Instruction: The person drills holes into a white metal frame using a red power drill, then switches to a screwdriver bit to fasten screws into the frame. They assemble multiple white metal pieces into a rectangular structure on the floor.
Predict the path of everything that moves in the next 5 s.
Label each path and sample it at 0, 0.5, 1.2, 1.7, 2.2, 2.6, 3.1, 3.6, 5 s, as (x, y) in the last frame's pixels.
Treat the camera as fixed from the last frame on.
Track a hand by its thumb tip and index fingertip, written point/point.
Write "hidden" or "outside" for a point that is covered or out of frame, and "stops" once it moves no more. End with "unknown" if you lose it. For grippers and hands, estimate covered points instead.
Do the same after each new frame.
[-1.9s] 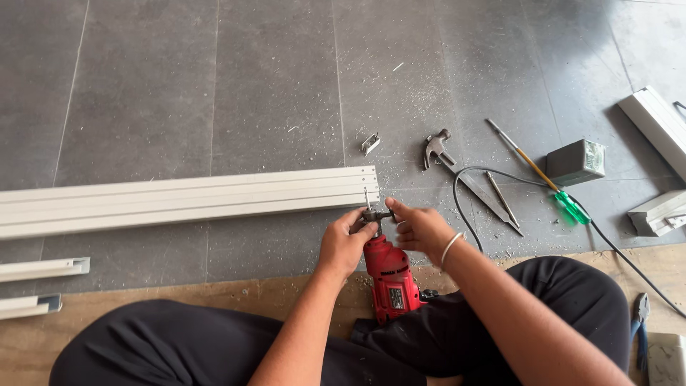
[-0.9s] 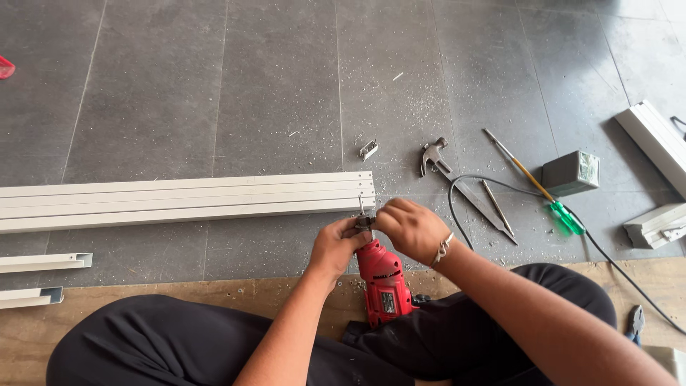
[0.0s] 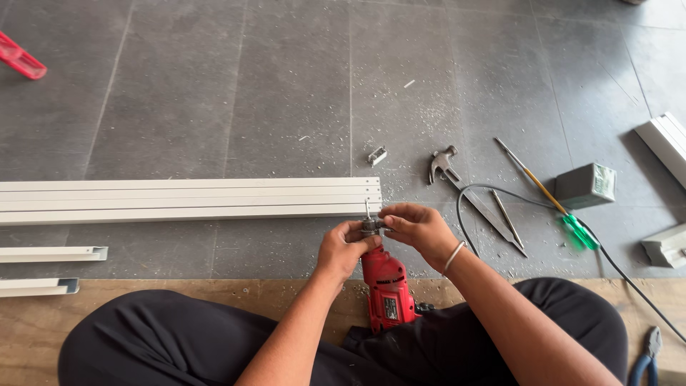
small black chuck key: (384, 224) (387, 227) (387, 220) (387, 222) (394, 214) (433, 202) (472, 189) (483, 199) (483, 199)
short thin drill bit: (367, 208) (368, 208) (368, 207) (367, 208) (365, 209) (370, 206) (426, 191) stops
long screwdriver bit: (508, 219) (508, 219) (508, 219) (508, 219) (508, 219) (508, 219) (504, 209) (501, 201) (370, 174)
left hand: (379, 240)/(370, 228) (381, 237)/(372, 226) (383, 238)/(368, 227) (375, 234)/(375, 228) (384, 234)/(362, 229) (378, 236)/(368, 233) (365, 231)/(368, 233) (380, 239)/(364, 237) (378, 237)/(371, 243)
right hand: (390, 219)/(383, 214) (392, 216)/(386, 226) (386, 223)/(389, 222) (386, 225)/(382, 218) (390, 213)/(374, 206) (369, 200)/(365, 199) (471, 178)/(475, 184) (503, 210)/(517, 211) (367, 178)/(359, 180)

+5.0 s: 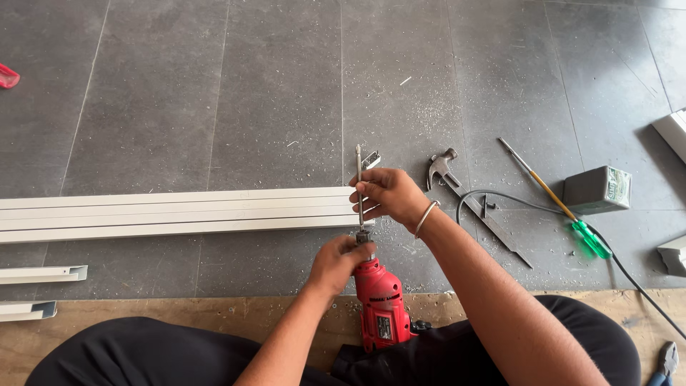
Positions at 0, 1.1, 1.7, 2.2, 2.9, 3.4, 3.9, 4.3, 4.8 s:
red power drill: (381, 305) (382, 307) (381, 305) (378, 301) (393, 284) (392, 285) (389, 291) stops
small black chuck key: (486, 205) (486, 205) (486, 205) (476, 204) (421, 207) (390, 224) (383, 230) (381, 232) (376, 234)
left hand: (374, 246)/(367, 251) (381, 254)/(363, 248) (372, 247)/(360, 244) (363, 241)/(359, 233) (382, 229)/(373, 218) (383, 233)/(371, 219) (380, 237)/(368, 226) (371, 236)/(369, 221) (366, 239)/(380, 229)
right hand: (361, 184)/(354, 186) (359, 185)/(351, 186) (355, 203)/(355, 203) (474, 195)/(488, 191) (432, 193)/(422, 186) (400, 219)/(396, 208) (391, 230)/(392, 220) (384, 230)/(388, 220) (396, 249)/(377, 229)

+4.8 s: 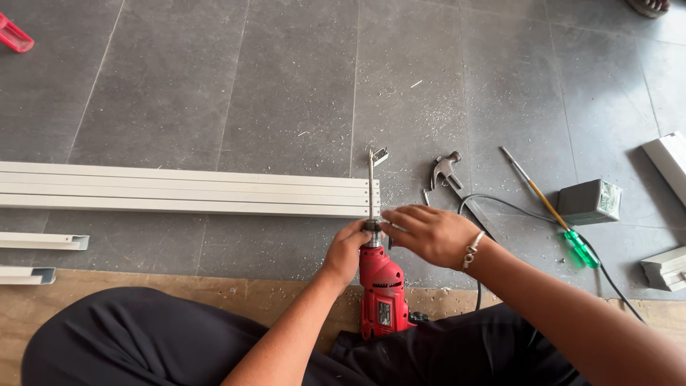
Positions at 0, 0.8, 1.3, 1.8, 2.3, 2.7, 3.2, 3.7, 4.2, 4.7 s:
red power drill: (384, 292) (384, 290) (382, 291) (382, 294) (375, 303) (369, 310) (377, 300) (380, 299) stops
small black chuck key: (383, 224) hidden hidden hidden (374, 226) (377, 225) (381, 225) (376, 226) (387, 205) (387, 226)
left hand: (366, 234)/(380, 226) (366, 231)/(382, 221) (359, 225)/(377, 219) (359, 226)/(378, 229) (364, 218)/(373, 229) (369, 215)/(373, 234) (363, 226)/(369, 229) (362, 224)/(371, 233) (368, 227)/(374, 227) (362, 224)/(377, 223)
right hand: (397, 244)/(380, 222) (381, 235)/(379, 225) (373, 233)/(388, 232) (374, 232)/(388, 234) (371, 228)/(383, 244) (372, 229)/(380, 244) (370, 226)/(377, 228) (367, 229)/(383, 230) (395, 217)/(384, 207) (386, 234)/(385, 222)

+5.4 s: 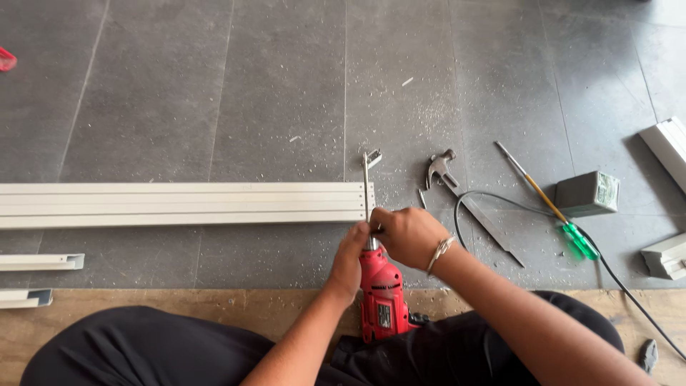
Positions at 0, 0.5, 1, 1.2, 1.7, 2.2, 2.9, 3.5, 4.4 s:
red power drill: (383, 295) (384, 299) (390, 303) (390, 303) (388, 308) (386, 307) (381, 292) (379, 284) (352, 256)
small black chuck key: (377, 231) hidden hidden hidden hidden hidden (366, 227) (425, 223) (443, 237)
long screwdriver bit: (366, 188) (368, 191) (372, 195) (371, 195) (366, 199) (361, 198) (361, 188) (358, 181) (275, 165)
left hand: (363, 225)/(382, 225) (378, 237)/(378, 220) (386, 244)/(376, 228) (382, 245)/(373, 225) (376, 246)/(370, 229) (371, 239)/(372, 229) (359, 229)/(375, 230) (379, 236)/(375, 242) (320, 205)/(327, 211)
right hand: (382, 237)/(377, 224) (372, 202)/(364, 227) (361, 223)/(358, 248) (366, 224)/(358, 244) (362, 224)/(355, 243) (369, 221)/(362, 236) (370, 229)/(373, 222) (416, 234)/(429, 211) (396, 276)/(389, 258)

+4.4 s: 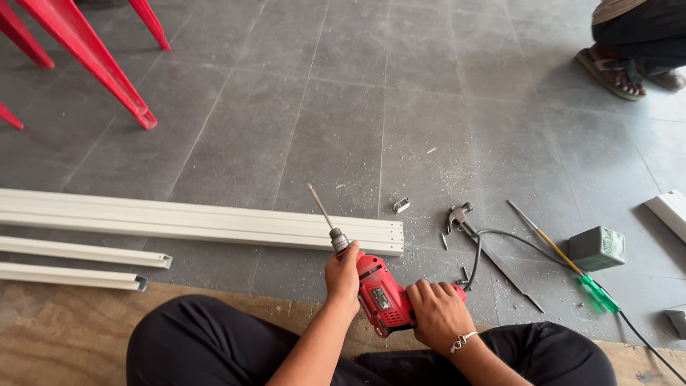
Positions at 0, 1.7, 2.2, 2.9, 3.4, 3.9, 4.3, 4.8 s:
red power drill: (379, 292) hidden hidden (400, 300) (395, 290) (421, 322) (412, 297) (412, 297)
long screwdriver bit: (320, 206) hidden hidden (301, 246) (321, 255) (314, 292) (323, 268) (323, 268)
bundle of short white metal profiles: (670, 212) (670, 212) outside (529, 156) (365, 174) (369, 167) stops
long white metal profile: (171, 233) (171, 233) (171, 233) (171, 233) (171, 233) (171, 233) (171, 233) (137, 222)
right hand: (419, 314)/(413, 295) outside outside (509, 177)/(509, 142) (351, 192)/(346, 158) (433, 204)/(438, 186) (408, 262)/(416, 273) (422, 250)/(418, 252)

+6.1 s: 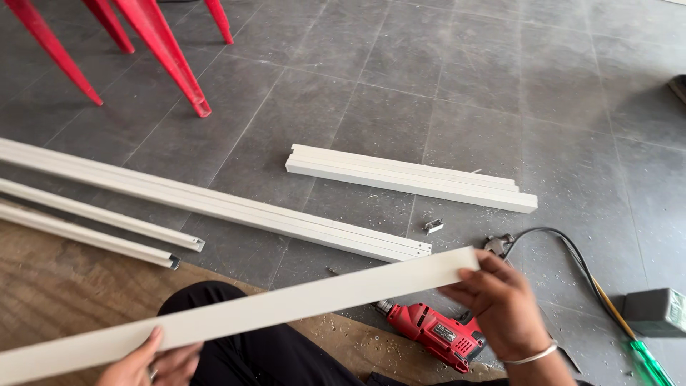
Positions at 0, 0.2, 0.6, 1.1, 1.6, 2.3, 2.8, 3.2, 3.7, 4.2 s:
long white metal profile: (182, 328) (220, 337) (259, 299) (351, 258) stops
short white metal profile: (403, 165) (403, 165) (403, 165) (398, 170) (419, 126) (395, 189) (342, 156) (298, 128) (314, 131) (311, 133)
yellow screw box with blue label: hidden hidden hidden hidden hidden outside outside outside (441, 274) (438, 273)
left hand: (172, 317)/(176, 323) (197, 314)/(178, 309) (373, 299)/(357, 277) (379, 277)/(366, 286) (361, 251)/(353, 245) (391, 220)/(396, 217) (332, 184)/(337, 189) (312, 203)/(319, 210) (330, 210)/(337, 219) (324, 212)/(333, 220)
right hand: (467, 271)/(456, 256) (405, 297)/(401, 285) (428, 207)/(429, 204) (437, 181)/(437, 176) (455, 137)/(450, 129) (547, 215)/(561, 187) outside unknown

